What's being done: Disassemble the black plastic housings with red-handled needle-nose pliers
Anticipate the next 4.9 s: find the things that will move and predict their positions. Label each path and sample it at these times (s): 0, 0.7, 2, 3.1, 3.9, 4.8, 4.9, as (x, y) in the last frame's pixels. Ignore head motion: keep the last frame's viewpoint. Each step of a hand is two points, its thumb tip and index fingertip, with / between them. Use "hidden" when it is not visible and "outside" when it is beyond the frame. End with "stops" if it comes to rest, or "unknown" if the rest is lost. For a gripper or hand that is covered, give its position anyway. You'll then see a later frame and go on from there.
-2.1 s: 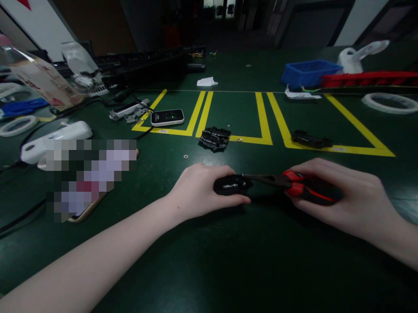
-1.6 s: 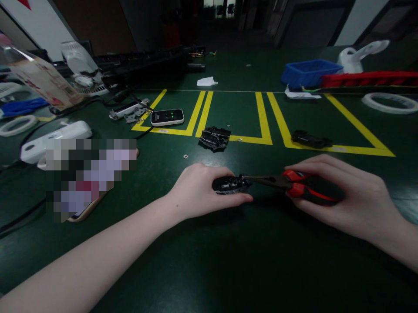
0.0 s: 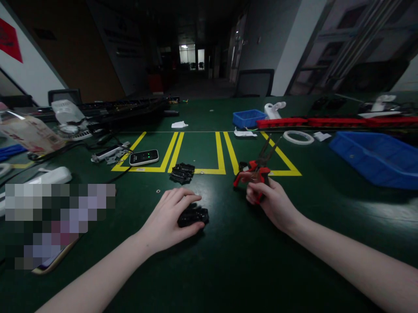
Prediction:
red-handled needle-nose pliers: (257, 172) (262, 171) (248, 170) (238, 181) (229, 206) stops
black plastic housing: (193, 216) (193, 215) (197, 214) (195, 214) (187, 206) (186, 212) (186, 211)
left hand: (201, 222)/(203, 199) (200, 222)/(202, 206) (201, 221)/(205, 206) (200, 221)/(204, 207) (196, 214)/(196, 201) (199, 220)/(195, 204) (199, 220)/(195, 204)
right hand: (248, 181)/(243, 177) (262, 178)/(257, 181) (241, 178)/(237, 180) (236, 185)/(230, 185) (228, 216)/(224, 191) (238, 213)/(227, 190) (238, 214)/(227, 192)

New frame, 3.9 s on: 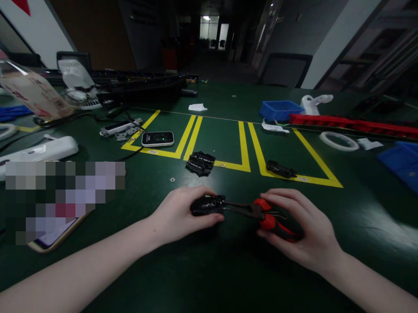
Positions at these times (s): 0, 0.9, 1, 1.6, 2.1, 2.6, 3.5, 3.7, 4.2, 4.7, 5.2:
red-handled needle-nose pliers: (264, 216) (266, 214) (266, 214) (266, 216) (263, 214) (261, 211) (260, 210) (260, 207) (261, 209) (260, 207) (266, 203)
left hand: (220, 217)/(220, 200) (224, 225)/(218, 205) (224, 226)/(219, 204) (224, 225)/(224, 208) (225, 223)/(221, 201) (225, 219)/(221, 198) (223, 217)/(220, 195) (224, 215)/(220, 194) (224, 216)/(222, 193) (224, 216)/(222, 193) (223, 213)/(218, 185)
right hand: (259, 226)/(259, 195) (271, 224)/(262, 196) (270, 225)/(262, 197) (270, 228)/(263, 201) (266, 225)/(259, 200) (262, 222)/(256, 199) (263, 221)/(255, 197) (263, 219)/(256, 193) (263, 219)/(255, 191) (263, 218)/(255, 193) (265, 214)/(261, 188)

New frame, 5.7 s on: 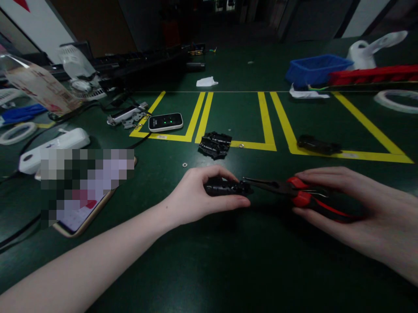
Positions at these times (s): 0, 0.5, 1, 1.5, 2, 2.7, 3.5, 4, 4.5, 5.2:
black plastic housing: (227, 187) (227, 188) (226, 187) (227, 187) (225, 188) (226, 191) (230, 196) (229, 192) (230, 190) (230, 188)
left hand: (248, 204)/(240, 186) (248, 204)/(240, 187) (248, 208)/(239, 186) (250, 206)/(245, 184) (247, 203)/(242, 185) (245, 207)/(244, 189) (251, 213)/(249, 194) (251, 214)/(249, 187) (248, 205)/(246, 183) (249, 206)/(246, 178)
right hand: (298, 205)/(298, 179) (303, 202)/(298, 181) (298, 206)/(294, 180) (295, 214)/(291, 178) (294, 206)/(289, 179) (304, 210)/(298, 181) (301, 211)/(296, 181) (299, 211)/(293, 182) (302, 212)/(295, 182) (300, 211)/(297, 182)

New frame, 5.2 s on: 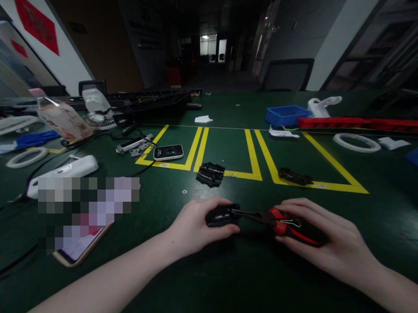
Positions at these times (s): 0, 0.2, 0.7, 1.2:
black plastic housing: (223, 215) (223, 217) (222, 212) (225, 204)
left hand: (239, 231)/(236, 206) (239, 231)/(236, 212) (239, 228)/(229, 200) (228, 213)/(223, 186)

